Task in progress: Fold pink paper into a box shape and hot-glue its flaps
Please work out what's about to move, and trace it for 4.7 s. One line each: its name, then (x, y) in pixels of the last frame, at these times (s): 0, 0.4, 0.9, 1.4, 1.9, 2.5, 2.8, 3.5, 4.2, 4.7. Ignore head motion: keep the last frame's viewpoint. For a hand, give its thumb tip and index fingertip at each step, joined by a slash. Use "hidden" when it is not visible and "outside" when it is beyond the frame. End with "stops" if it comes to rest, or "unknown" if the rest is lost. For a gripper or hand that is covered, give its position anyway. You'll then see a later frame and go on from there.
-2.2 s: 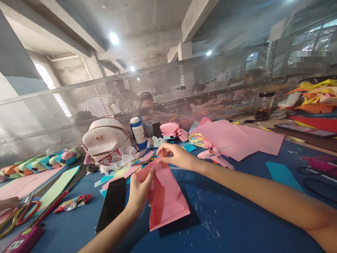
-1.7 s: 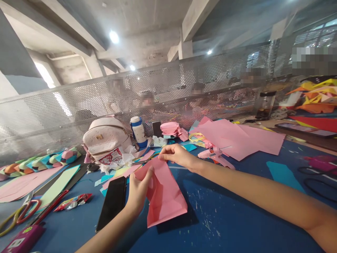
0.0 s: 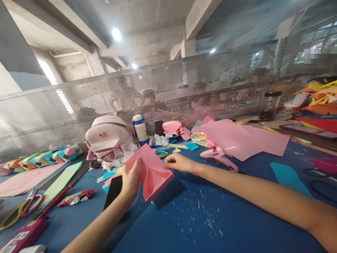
folded pink paper box: (151, 173) (150, 171) (157, 175) (159, 178) (160, 176) (160, 177) (150, 171) (152, 191) (155, 200) (155, 202)
left hand: (142, 156)/(142, 162) (141, 156)/(140, 165) (149, 162)/(147, 170) (152, 164)/(145, 179) (158, 165)/(154, 164) (161, 169)/(155, 161) (152, 163)/(148, 159) (157, 177)/(156, 171) unknown
right hand: (160, 168)/(170, 171) (161, 168)/(166, 170) (169, 177)/(163, 169) (164, 173)/(169, 172) (165, 171)/(172, 170) (164, 172)/(172, 170) (162, 161)/(163, 172) (165, 187)/(152, 181) (167, 211)/(158, 208) (169, 217)/(158, 208)

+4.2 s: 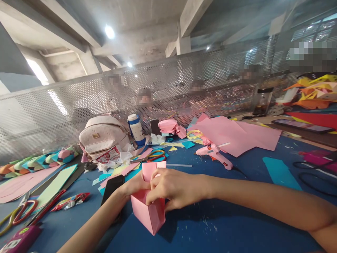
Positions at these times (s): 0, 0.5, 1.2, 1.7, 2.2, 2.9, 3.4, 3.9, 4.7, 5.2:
folded pink paper box: (148, 200) (149, 201) (149, 178) (156, 161) (153, 161) (154, 165) (155, 170) (156, 174) (154, 173) (155, 178)
right hand: (161, 211)/(152, 208) (163, 216)/(152, 208) (156, 192)/(152, 180) (155, 171)/(153, 161) (153, 171)/(153, 166) (151, 175)/(147, 162) (151, 177)/(155, 168) (152, 182)/(168, 174) (161, 168)/(162, 168) (160, 170)/(161, 169)

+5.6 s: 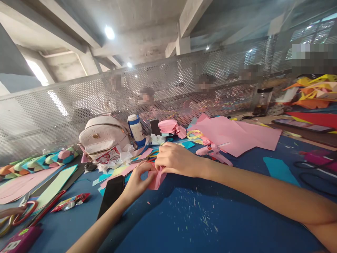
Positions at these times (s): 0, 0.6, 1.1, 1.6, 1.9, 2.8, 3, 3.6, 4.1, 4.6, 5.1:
folded pink paper box: (156, 179) (158, 183) (159, 184) (159, 185) (160, 184) (140, 156) (143, 157) (141, 163) (141, 165) (146, 165) (154, 165)
left hand: (157, 171)/(155, 177) (160, 186)/(156, 190) (159, 186)/(156, 193) (159, 183)/(160, 190) (158, 185)/(159, 190) (151, 165)/(150, 179) (154, 168)/(151, 182) (153, 168)/(154, 181) (156, 171)/(156, 178) (152, 168)/(152, 176) (154, 170)/(151, 176)
right hand: (160, 170)/(161, 169) (161, 176)/(162, 175) (155, 175)/(157, 174) (157, 174)/(163, 178) (156, 172)/(157, 174) (152, 171)/(160, 177) (156, 170)/(160, 178) (159, 174)/(151, 163) (158, 173)/(151, 164) (159, 173)/(151, 163) (160, 168)/(159, 169)

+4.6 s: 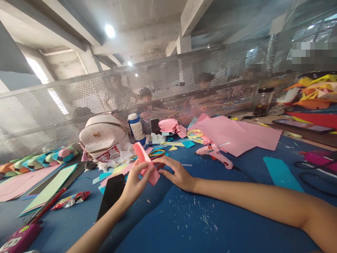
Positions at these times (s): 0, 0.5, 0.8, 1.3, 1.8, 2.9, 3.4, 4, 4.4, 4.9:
folded pink paper box: (147, 164) (155, 164) (157, 162) (156, 160) (157, 158) (156, 161) (156, 165) (160, 172) (166, 173) (166, 173)
left hand: (153, 166)/(152, 174) (154, 169)/(152, 174) (158, 176)/(162, 175) (160, 175)/(160, 173) (157, 172)/(158, 172) (160, 175)/(157, 174) (158, 177)/(157, 164) (160, 183)/(156, 187) (156, 183)/(163, 182) (162, 185)/(165, 182)
right hand: (159, 171)/(152, 162) (161, 167)/(160, 167) (162, 164)/(160, 168) (162, 165)/(161, 170) (161, 171)/(160, 175) (161, 170)/(159, 172) (160, 169)/(158, 168) (165, 175)/(164, 171) (171, 182)/(170, 181) (173, 185)/(171, 182)

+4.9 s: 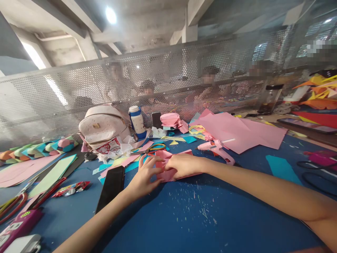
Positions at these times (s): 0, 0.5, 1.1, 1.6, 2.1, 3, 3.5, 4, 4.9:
folded pink paper box: (167, 167) (167, 167) (171, 162) (172, 163) (172, 164) (171, 164) (169, 163) (166, 160) (161, 156)
left hand: (163, 179)/(166, 175) (163, 177)/(164, 176) (165, 180)/(162, 181) (167, 180)/(163, 183) (166, 184)/(164, 182) (164, 181)/(165, 181) (168, 183)/(167, 180) (168, 182)/(168, 181) (164, 167)/(161, 147)
right hand: (174, 179)/(172, 176) (172, 176)/(172, 172) (176, 178)/(176, 179) (176, 183)/(176, 183) (175, 182)/(175, 182) (174, 182)/(173, 183) (172, 172)/(172, 175) (167, 170)/(168, 173) (165, 158)/(169, 157)

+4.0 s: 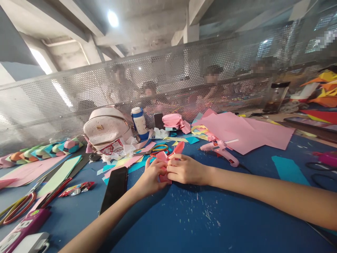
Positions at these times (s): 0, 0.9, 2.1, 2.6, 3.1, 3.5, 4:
folded pink paper box: (168, 162) (163, 157) (167, 174) (170, 166) (182, 159) (185, 165) (178, 169)
left hand: (170, 183)/(171, 182) (166, 168)/(163, 148) unknown
right hand: (169, 172)/(171, 174) (167, 159)/(171, 158) (176, 177)/(176, 178) (178, 168)/(179, 168) (181, 159)/(184, 159) (181, 163)/(183, 164) (176, 164)/(179, 161)

